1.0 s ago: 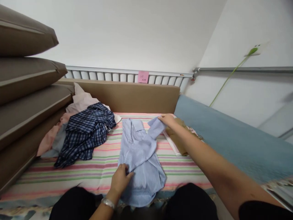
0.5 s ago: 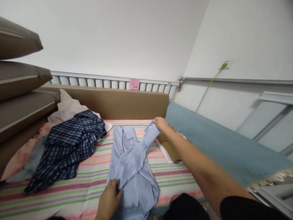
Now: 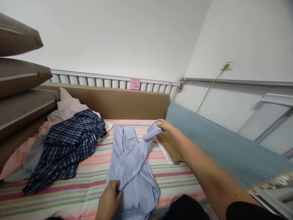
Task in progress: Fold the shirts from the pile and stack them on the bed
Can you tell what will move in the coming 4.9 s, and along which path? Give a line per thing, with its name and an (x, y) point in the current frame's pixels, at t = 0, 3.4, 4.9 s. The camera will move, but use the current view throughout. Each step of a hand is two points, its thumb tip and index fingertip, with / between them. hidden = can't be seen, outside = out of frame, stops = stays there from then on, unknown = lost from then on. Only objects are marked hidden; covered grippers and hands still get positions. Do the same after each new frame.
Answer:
light blue striped shirt: (132, 168) (126, 161) (132, 188)
left hand: (119, 190)/(119, 187) (118, 169)/(123, 168) (113, 204)/(110, 209)
right hand: (157, 126)/(155, 122) (123, 128)/(123, 127) outside

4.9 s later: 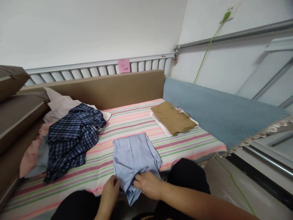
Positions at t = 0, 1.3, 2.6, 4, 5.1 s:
light blue striped shirt: (136, 162) (136, 161) (129, 151) (130, 154) (127, 151)
left hand: (121, 177)/(119, 180) (121, 146)/(123, 142) (119, 176)/(124, 171) (119, 135)/(119, 135) (121, 159)/(125, 156)
right hand: (140, 188)/(137, 186) (139, 141)/(139, 139) (146, 164)/(140, 165) (143, 138)/(142, 138) (120, 125)/(119, 124)

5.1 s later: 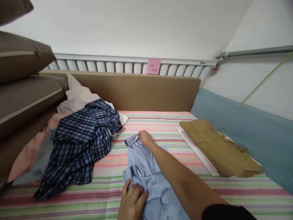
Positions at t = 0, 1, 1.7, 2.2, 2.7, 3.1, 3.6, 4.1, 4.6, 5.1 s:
light blue striped shirt: (150, 180) (166, 199) (169, 208) (168, 207) (153, 185) (157, 191) (156, 190) (157, 191) (155, 187) (156, 188)
left hand: (144, 197)/(149, 192) (150, 173)/(157, 168) (152, 187)/(157, 180) (154, 157)/(150, 160) (146, 142)/(143, 145) (126, 156)/(121, 151) (135, 174)/(130, 177) (139, 169)/(137, 166) (136, 159)/(133, 154) (135, 156)/(133, 155)
right hand: (140, 136)/(138, 133) (159, 167)/(162, 168) (180, 195)/(176, 186) (191, 166)/(188, 167) (171, 154)/(170, 156) (172, 155)/(169, 151) (181, 174)/(175, 166) (180, 172)/(175, 168) (179, 166)/(174, 164) (169, 155)/(169, 159)

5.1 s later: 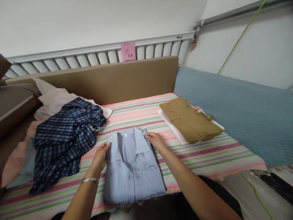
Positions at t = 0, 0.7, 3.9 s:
light blue striped shirt: (133, 165) hidden (215, 108)
left hand: (112, 144)/(113, 143) (105, 188)/(104, 183) (180, 116)/(176, 114)
right hand: (145, 137)/(146, 140) (160, 168)/(160, 170) (200, 110)/(199, 111)

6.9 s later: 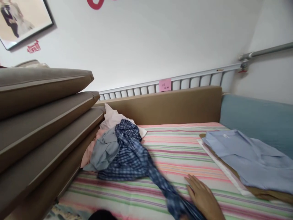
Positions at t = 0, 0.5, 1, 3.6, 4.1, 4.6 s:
navy plaid shirt: (130, 158) (143, 174) hidden (143, 186) (139, 187) (139, 194)
left hand: (161, 194)/(163, 189) (130, 184)/(134, 178) unknown
right hand: (188, 187)/(184, 178) (194, 190)/(184, 179) (191, 189)/(185, 180) (217, 197)/(215, 198) (190, 180)/(188, 177) (199, 197)/(192, 194)

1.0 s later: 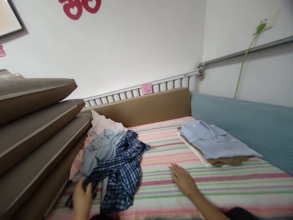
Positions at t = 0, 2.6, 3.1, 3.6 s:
navy plaid shirt: hidden (138, 187) (134, 188) (134, 195)
right hand: (174, 174)/(169, 168) (190, 174)/(190, 176) (171, 165)/(170, 163) (177, 176)/(173, 175)

